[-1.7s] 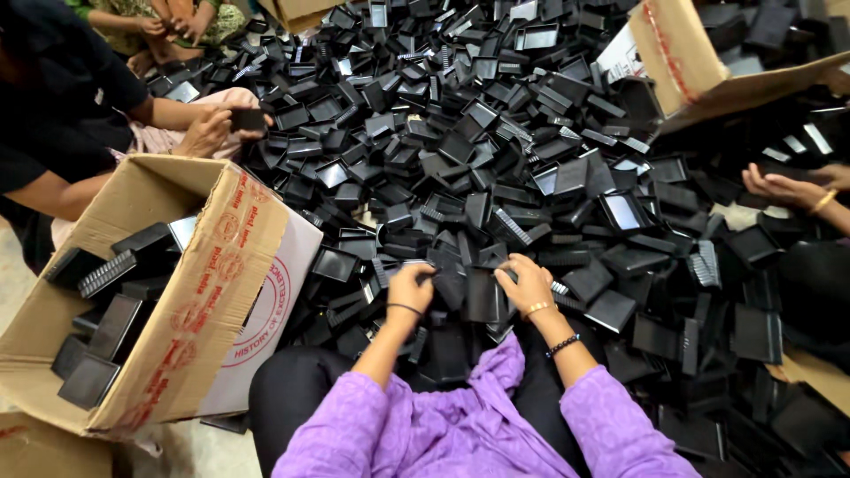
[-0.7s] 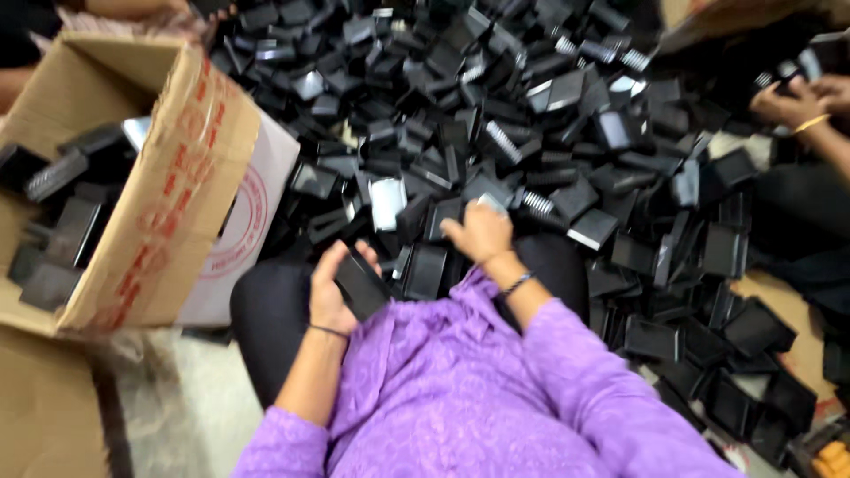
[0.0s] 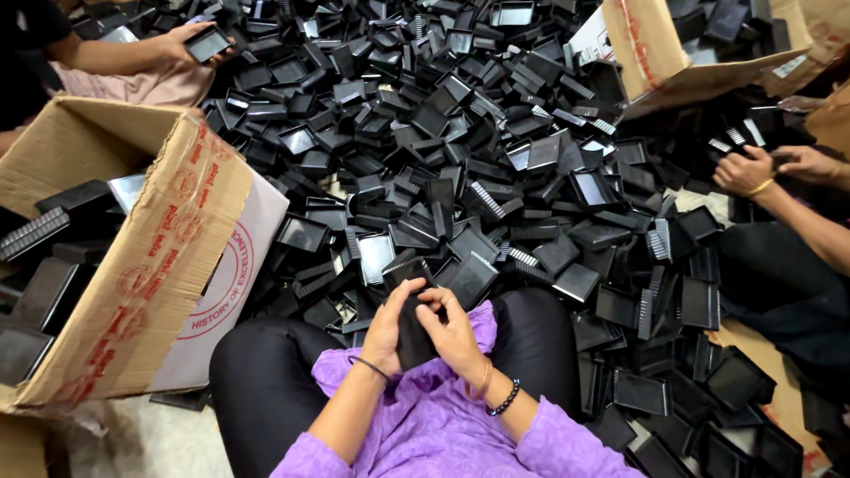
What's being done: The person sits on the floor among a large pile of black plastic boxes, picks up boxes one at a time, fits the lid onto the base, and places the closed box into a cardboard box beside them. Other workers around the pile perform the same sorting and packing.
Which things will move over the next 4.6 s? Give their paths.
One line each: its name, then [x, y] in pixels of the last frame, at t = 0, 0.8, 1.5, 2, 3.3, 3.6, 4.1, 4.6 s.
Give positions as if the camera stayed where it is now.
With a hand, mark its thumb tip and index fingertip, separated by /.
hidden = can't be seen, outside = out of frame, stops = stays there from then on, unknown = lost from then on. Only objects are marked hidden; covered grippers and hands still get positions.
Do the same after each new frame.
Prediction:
black plastic box: [413, 335] [391, 317] [382, 313] hidden hidden hidden hidden hidden
black plastic lid: [410, 299] [394, 313] [381, 307] hidden hidden hidden hidden hidden
black plastic box: [376, 258] [376, 258] [376, 258] [380, 252] [378, 296] [375, 298] [347, 326] [57, 229]
left hand: [399, 286]/[418, 282] [354, 284]/[379, 274] [356, 290]/[353, 296] [87, 202]/outside [329, 273]/[361, 257] [334, 283]/[362, 263] [349, 318]/[339, 285] [272, 253]/[195, 231]
right hand: [418, 311]/[421, 298] [392, 332]/[395, 300] [389, 337]/[393, 312] [366, 274]/[384, 259] [382, 314]/[388, 279] [375, 329]/[384, 289] [377, 346]/[376, 320] [409, 299]/[414, 287]

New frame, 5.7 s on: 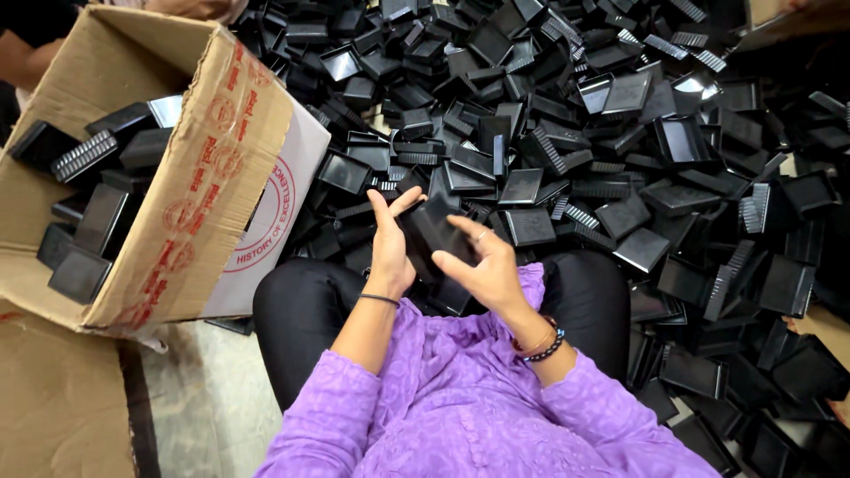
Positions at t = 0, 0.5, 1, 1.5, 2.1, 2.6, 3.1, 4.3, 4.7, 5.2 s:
black plastic box: [436, 234] [403, 272] hidden hidden hidden hidden hidden hidden hidden hidden
black plastic box: hidden hidden hidden hidden hidden hidden hidden [397, 231] [391, 222] [387, 247]
left hand: [375, 198]/[422, 194] [408, 258]/[400, 223] [109, 136]/[24, 107] [486, 221]/[477, 157] [469, 218]/[457, 182] [404, 176]/[387, 164] [421, 288]/[418, 247] [368, 196]/[386, 190] [368, 185]/[375, 192] [368, 207]/[377, 209]
right hand: [437, 256]/[450, 216] [424, 284]/[423, 256] [465, 184]/[463, 143] [483, 203]/[484, 178] [465, 167]/[471, 137] [446, 244]/[425, 205] [471, 224]/[471, 204] [424, 219]/[421, 197] [493, 163]/[490, 152] [479, 229]/[486, 219]

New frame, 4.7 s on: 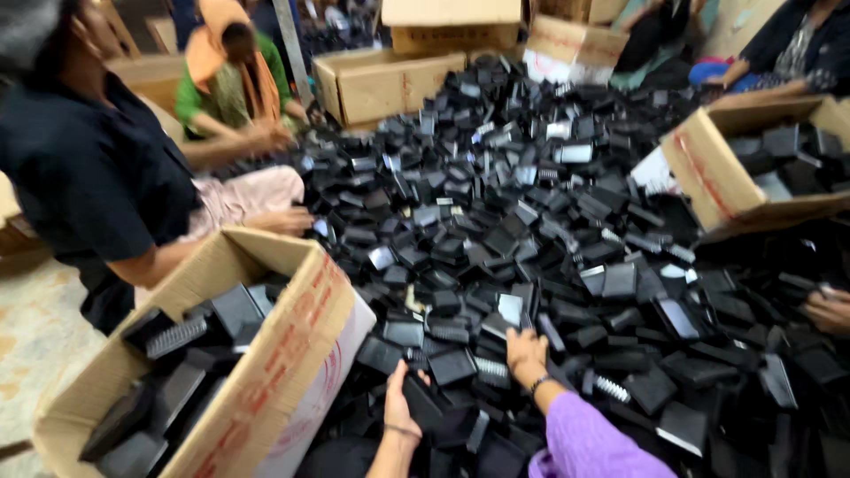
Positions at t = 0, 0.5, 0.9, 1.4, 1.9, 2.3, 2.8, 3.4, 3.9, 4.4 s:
black plastic box: [421, 398] [416, 427] [397, 416] [348, 406] [396, 392] [463, 394] [462, 436] [358, 369] [200, 302] [200, 302]
black plastic box: hidden hidden hidden hidden hidden hidden hidden hidden [435, 424] [462, 432]
left hand: [400, 360]/[406, 367] [399, 382]/[407, 385] [368, 374]/[384, 378] [316, 374]/[331, 378] [389, 368]/[401, 377] [457, 379]/[464, 369] [453, 413]/[446, 390] [346, 372]/[333, 350] [392, 348]/[354, 336] [447, 389]/[474, 404]
right hand: [514, 337]/[510, 327] [510, 405]/[517, 394] [489, 358]/[493, 349] [446, 341]/[447, 338] [434, 343]/[437, 319] [469, 421]/[482, 396] outside/[474, 433] [463, 432]/[464, 400] [434, 442]/[438, 390] [463, 476]/[461, 393]

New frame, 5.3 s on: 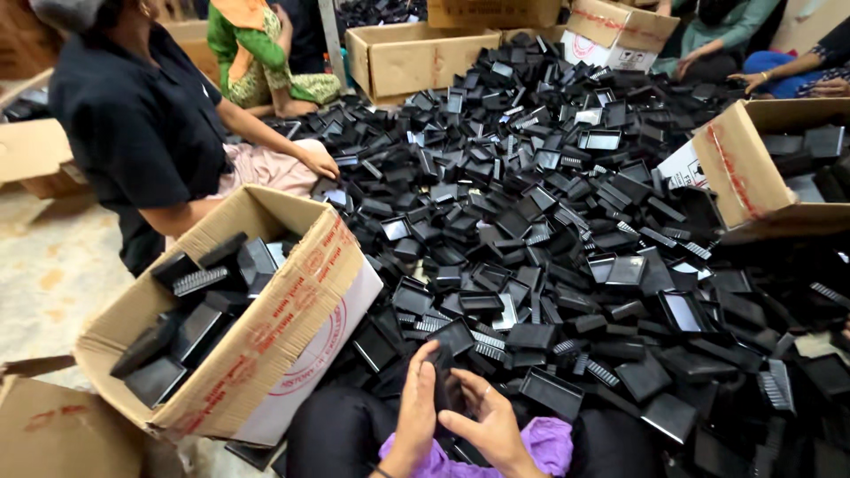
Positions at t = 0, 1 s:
left hand: [424, 364]/[436, 344] [236, 274]/[175, 266]
right hand: [442, 421]/[451, 374] [432, 371]/[434, 329]

